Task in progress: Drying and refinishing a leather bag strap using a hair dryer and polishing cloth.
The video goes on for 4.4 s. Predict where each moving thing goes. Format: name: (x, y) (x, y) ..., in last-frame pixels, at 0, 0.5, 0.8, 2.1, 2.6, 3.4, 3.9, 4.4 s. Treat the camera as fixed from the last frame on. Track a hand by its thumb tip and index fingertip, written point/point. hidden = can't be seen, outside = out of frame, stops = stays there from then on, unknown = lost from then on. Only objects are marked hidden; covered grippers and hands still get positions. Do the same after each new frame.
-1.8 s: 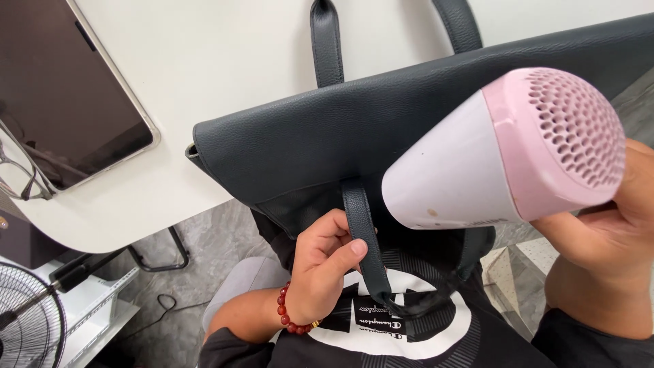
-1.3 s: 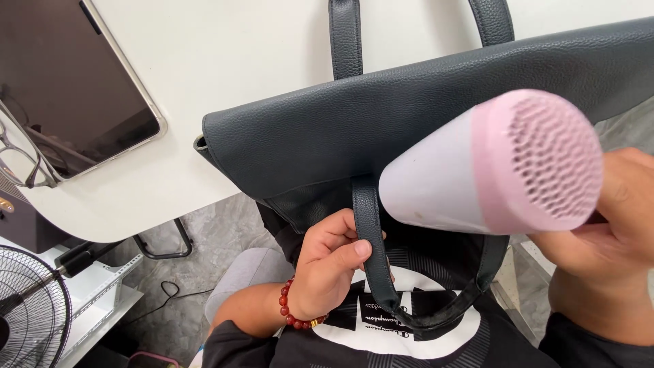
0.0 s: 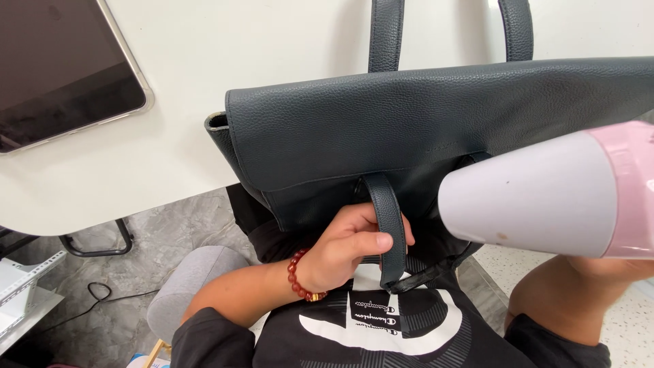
pink and white hair dryer: (562, 222) (560, 243) (556, 213) (547, 203) (534, 177) (557, 277) (568, 290) (571, 282)
dark blue leather bag: (414, 138) (409, 142) (415, 141) (422, 139) (411, 139) (417, 157) stops
left hand: (386, 238)/(405, 241) (401, 229)/(390, 247) (403, 251)/(399, 244) (329, 213)/(368, 209) (321, 216)/(316, 248) (378, 305)/(398, 281) (389, 314)/(400, 279) (383, 313)/(391, 280)

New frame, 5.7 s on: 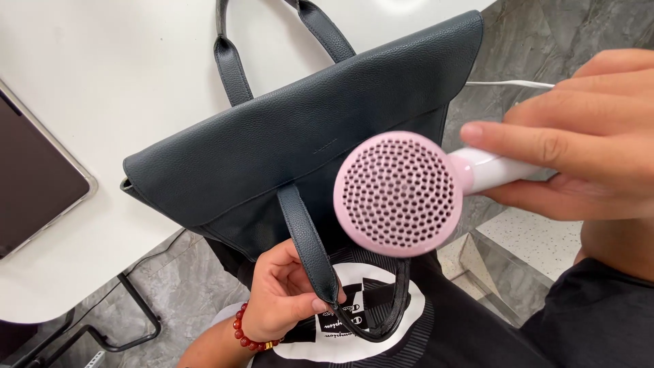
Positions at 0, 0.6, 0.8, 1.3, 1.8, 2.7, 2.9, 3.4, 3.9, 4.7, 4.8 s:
pink and white hair dryer: (414, 190) (431, 188) (428, 236) (410, 177) (367, 210) (498, 16) outside outside hidden hidden hidden
dark blue leather bag: (312, 158) (316, 159) (315, 159) (304, 166) (301, 166) (297, 176) (295, 181) (311, 179) (321, 188) (295, 234) (284, 236)
left hand: (326, 301)/(327, 260) (328, 302)/(329, 265) (325, 304)/(326, 269) (318, 312)/(320, 276) (317, 315)/(318, 279) (316, 308)/(316, 279) (310, 310)/(314, 278) (317, 303)/(318, 279) (305, 268)/(273, 269) (248, 327)/(241, 329) (237, 336)/(230, 339)
right hand: (490, 196)/(465, 143) (496, 198)/(484, 142) (500, 223)/(480, 169) (485, 186)/(473, 127) (470, 192)/(441, 137) (533, 66)/(544, 30) outside outside (397, 180)/(385, 172) (369, 242)/(364, 232) (364, 242)/(357, 228)

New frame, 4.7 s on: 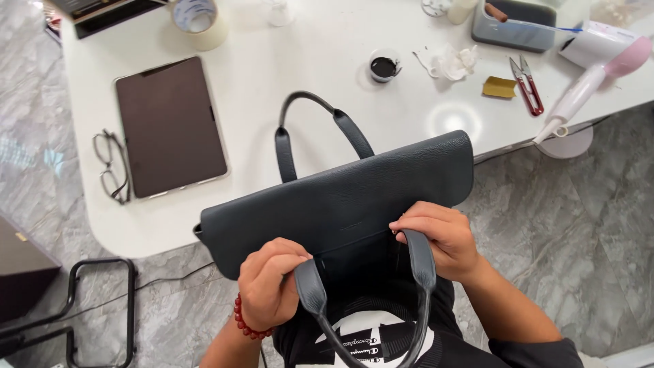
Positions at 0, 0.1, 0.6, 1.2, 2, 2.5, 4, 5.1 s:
dark blue leather bag: (342, 227) (336, 226) (323, 223) (320, 189) (314, 194) (329, 199) (328, 210) (344, 229)
left hand: (308, 261)/(304, 259) (302, 260)/(298, 260) (302, 263)/(297, 259) (309, 257)/(300, 244) (299, 241)/(303, 231) (292, 220)/(290, 211) (292, 204)/(283, 201) (285, 211)/(278, 203)
right hand: (394, 238)/(393, 228) (391, 235)/(389, 224) (378, 235)/(374, 223) (372, 221)/(376, 202) (368, 228)/(379, 217) (392, 191)/(390, 183) (411, 188)/(420, 184) (443, 208)/(443, 199)

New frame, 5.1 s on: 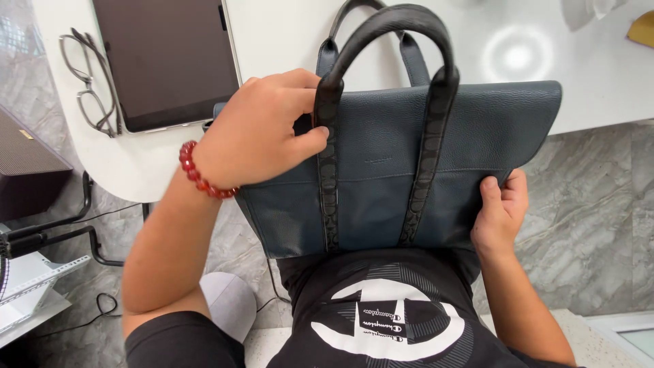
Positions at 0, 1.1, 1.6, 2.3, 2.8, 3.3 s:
dark blue leather bag: (376, 172) (394, 137) (377, 150) (403, 124) (392, 126) (394, 127)
left hand: (322, 129)/(315, 117) (247, 204)/(236, 212) (257, 189)/(247, 199) (277, 218)/(270, 215) (275, 232)/(271, 215) (274, 229)/(266, 209)
right hand: (490, 178)/(494, 169) outside (351, 20)/outside (387, 217)/(368, 188) (383, 210)/(380, 188) (456, 220)/(462, 212)

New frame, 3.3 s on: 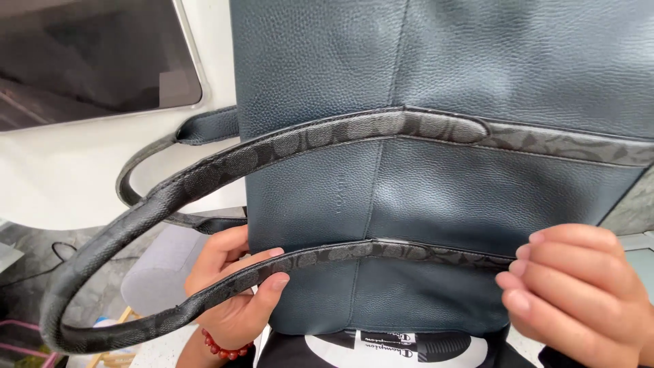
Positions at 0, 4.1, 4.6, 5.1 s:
dark blue leather bag: (429, 164) (370, 146) (363, 150) (400, 157)
left hand: (285, 275)/(274, 248) (329, 290)/(311, 288) (325, 285)/(310, 282) (321, 289)/(304, 280)

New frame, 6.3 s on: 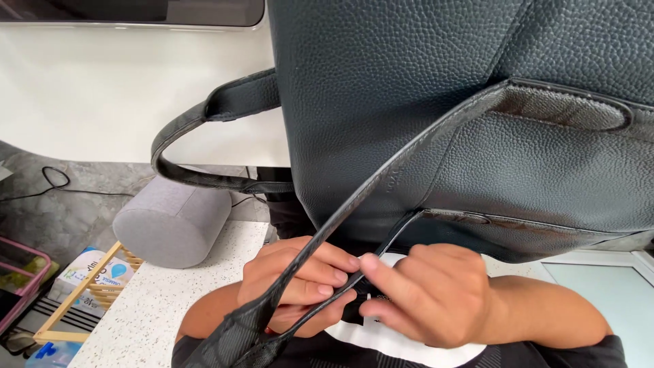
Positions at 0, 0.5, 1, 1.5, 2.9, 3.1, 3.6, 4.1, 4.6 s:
dark blue leather bag: (470, 128) (447, 117) (444, 115) (445, 115) (437, 120) (436, 121) (449, 134) (446, 152) (448, 157)
left hand: (355, 296)/(326, 285) (350, 297)/(330, 290) (338, 299)/(332, 293) (340, 305)/(333, 299) (337, 306)/(328, 304) (340, 312)/(330, 305) (336, 296)/(308, 285) (324, 283)/(304, 269) (334, 287)/(314, 277)
right hand: (363, 305)/(368, 261) (386, 273)/(400, 230) (389, 269)/(401, 243) (399, 259)/(408, 236) (400, 258)/(410, 236) (388, 265)/(397, 246) (399, 274)/(408, 257) (397, 270)/(402, 249) (366, 283)/(369, 251)

